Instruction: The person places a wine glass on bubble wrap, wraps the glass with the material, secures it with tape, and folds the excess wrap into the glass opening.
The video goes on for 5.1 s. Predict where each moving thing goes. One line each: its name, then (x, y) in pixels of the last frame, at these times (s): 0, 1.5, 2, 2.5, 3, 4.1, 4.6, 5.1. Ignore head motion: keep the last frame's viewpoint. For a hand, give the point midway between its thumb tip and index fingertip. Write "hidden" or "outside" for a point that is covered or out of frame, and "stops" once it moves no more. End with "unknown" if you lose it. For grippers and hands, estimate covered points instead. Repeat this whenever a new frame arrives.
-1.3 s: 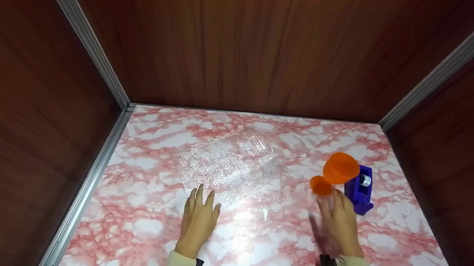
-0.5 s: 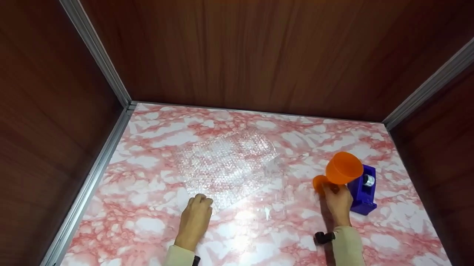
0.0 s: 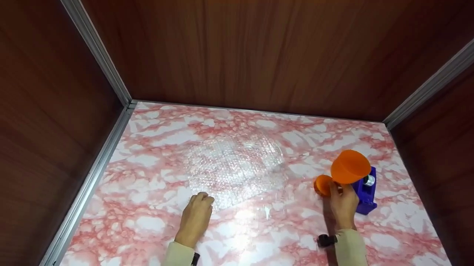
orange plastic wine glass: (344, 172) (328, 175) (285, 171) (243, 178) (233, 183) stops
clear bubble wrap sheet: (236, 171) (272, 190) stops
left hand: (216, 202) (237, 209) (227, 204) (222, 200) (221, 195) (232, 178) (233, 172) (231, 171)
right hand: (336, 179) (322, 189) (282, 192) (245, 199) (236, 202) (235, 202) (245, 184) (245, 180)

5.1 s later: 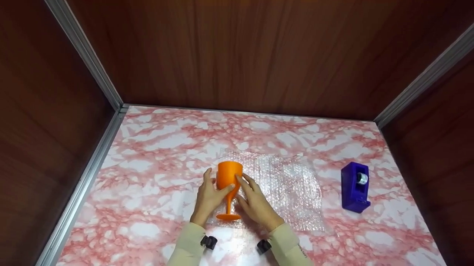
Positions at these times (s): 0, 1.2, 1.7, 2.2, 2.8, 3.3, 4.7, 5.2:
orange plastic wine glass: (229, 185) (235, 185) (237, 185) (239, 186) (242, 186) (243, 186) (248, 187) (249, 186)
left hand: (226, 173) (223, 175) (226, 177) (232, 177) (237, 175) (239, 175) (249, 175) (244, 175)
right hand: (240, 182) (246, 182) (251, 183) (253, 183) (255, 182) (257, 182) (254, 184) (258, 183)

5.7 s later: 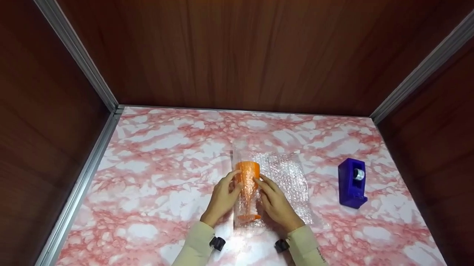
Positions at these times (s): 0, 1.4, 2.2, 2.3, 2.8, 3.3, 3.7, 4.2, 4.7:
clear bubble wrap sheet: (269, 188) (265, 187) (264, 186) (264, 186) (261, 186) stops

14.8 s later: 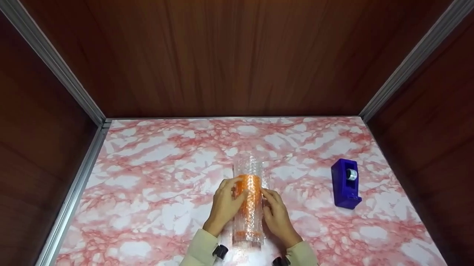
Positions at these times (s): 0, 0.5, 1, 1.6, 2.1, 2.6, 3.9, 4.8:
left hand: (248, 182) (245, 183) (249, 183) (254, 184) (254, 184) (256, 185) (260, 183) (255, 183)

